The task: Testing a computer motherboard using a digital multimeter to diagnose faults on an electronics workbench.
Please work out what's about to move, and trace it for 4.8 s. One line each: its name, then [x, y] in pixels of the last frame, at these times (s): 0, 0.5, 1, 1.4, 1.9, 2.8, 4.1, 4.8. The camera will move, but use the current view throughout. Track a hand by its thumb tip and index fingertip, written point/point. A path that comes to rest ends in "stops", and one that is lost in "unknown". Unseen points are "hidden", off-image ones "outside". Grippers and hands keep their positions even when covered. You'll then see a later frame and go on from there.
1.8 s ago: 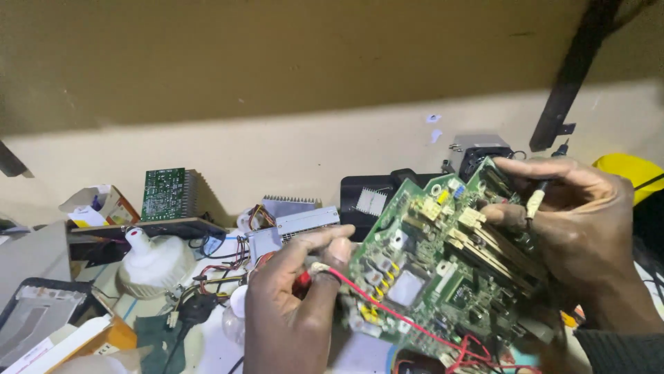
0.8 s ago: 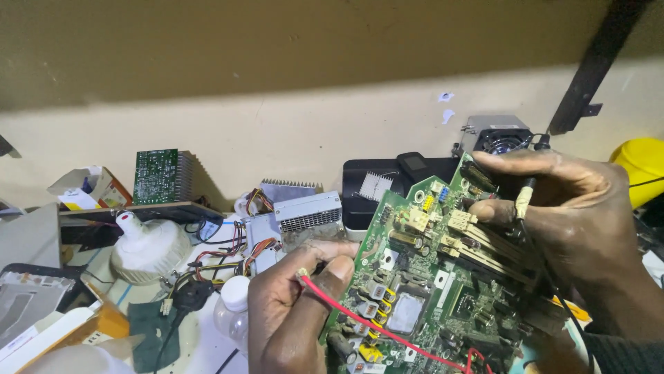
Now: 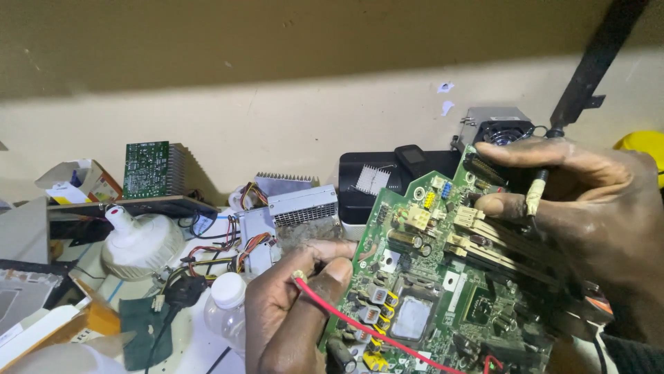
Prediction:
green computer motherboard: [459, 296] [465, 299] [464, 299] [465, 290] [466, 285] [473, 260] [479, 274] [479, 274]
red multimeter probe: [298, 277] [296, 276] [296, 280] [302, 296] [315, 314] [362, 316] [325, 326] [340, 296]
black multimeter probe: [541, 181] [541, 181] [539, 180] [556, 180] [565, 182] [457, 214] [436, 339] [415, 334]
left hand: [342, 263]/[360, 251] [340, 261]/[358, 252] [342, 261]/[357, 254] [344, 272]/[358, 267] [352, 290]/[364, 283] [359, 321]/[363, 274] [352, 294]/[364, 297] [363, 291]/[366, 282]
right hand: [483, 207]/[490, 145] [481, 207]/[486, 149] [481, 208]/[483, 150] [490, 209]/[499, 150] [497, 213]/[506, 152] [431, 230]/[420, 194] [414, 336]/[430, 330] [398, 327]/[406, 331]

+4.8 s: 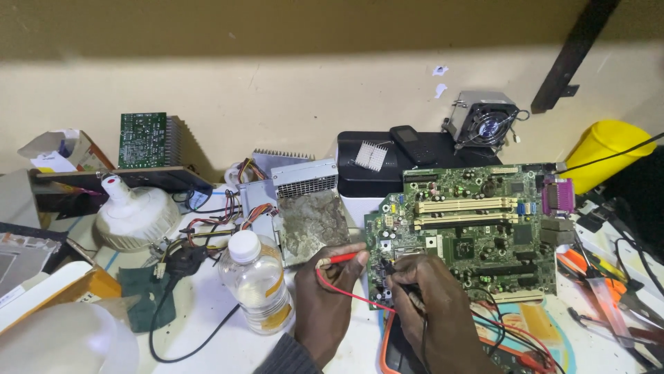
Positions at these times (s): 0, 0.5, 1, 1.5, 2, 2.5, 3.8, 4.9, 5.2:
black multimeter probe: [408, 290] [406, 284] [417, 281] [416, 278] [413, 277] [412, 281] [584, 291] [519, 304] [513, 302]
right hand: [393, 285]/[400, 288] [393, 283]/[401, 284] [396, 271]/[406, 274] [393, 266]/[405, 278] [391, 267]/[405, 280] [393, 272]/[404, 282] [552, 266]/[550, 283] [491, 296]/[496, 299] [488, 294]/[490, 294]

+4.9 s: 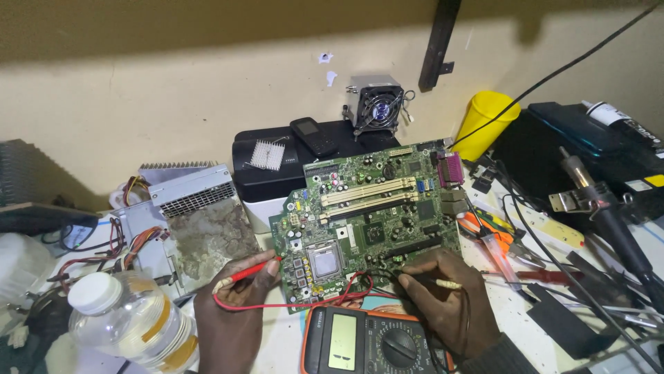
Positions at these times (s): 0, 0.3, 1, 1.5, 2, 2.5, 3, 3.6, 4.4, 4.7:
red multimeter probe: [247, 272] [248, 272] [248, 274] [249, 273] [254, 278] [259, 282] [254, 277] [252, 276] [256, 273] [256, 272]
left hand: [274, 266]/[270, 253] [275, 266]/[272, 254] [273, 267]/[273, 255] [273, 266]/[272, 254] [276, 270]/[281, 260] [280, 272]/[286, 262] [277, 270]/[278, 258] [276, 270]/[277, 257] stops

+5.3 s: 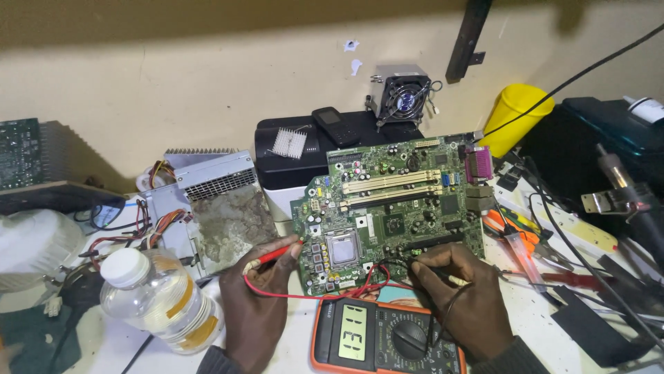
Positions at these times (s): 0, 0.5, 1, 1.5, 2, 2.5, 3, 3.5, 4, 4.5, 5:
black multimeter probe: [441, 274] [440, 274] [441, 275] [440, 274] [441, 275] [438, 290] [439, 291] [437, 279] stops
orange and grey digital multimeter: [389, 336] [389, 336] [389, 336] [389, 336] [389, 336] [387, 337] [384, 346] stops
right hand: [416, 266]/[420, 268] [415, 266]/[420, 270] [414, 267]/[422, 272] [415, 267]/[420, 273] [415, 267]/[420, 271] [413, 289]/[421, 290] [412, 282]/[416, 290] [414, 271]/[417, 272] stops

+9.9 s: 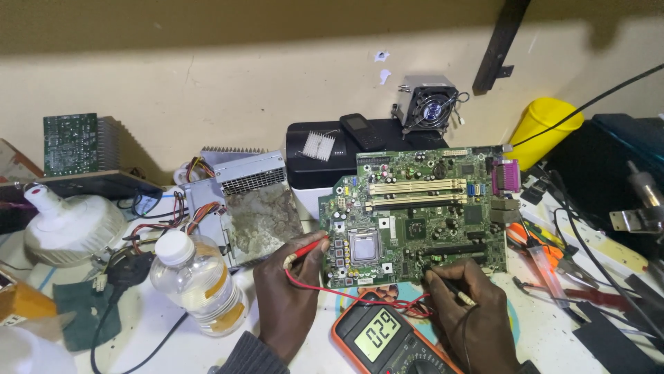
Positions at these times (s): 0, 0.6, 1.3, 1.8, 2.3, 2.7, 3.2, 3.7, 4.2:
red multimeter probe: [307, 248] [307, 249] [308, 249] [296, 250] [297, 264] [302, 264] [301, 265] [304, 263] [298, 263]
left hand: [322, 247]/[323, 234] [319, 247]/[322, 233] [322, 247]/[323, 233] [316, 243]/[319, 236] [318, 260]/[318, 251] stops

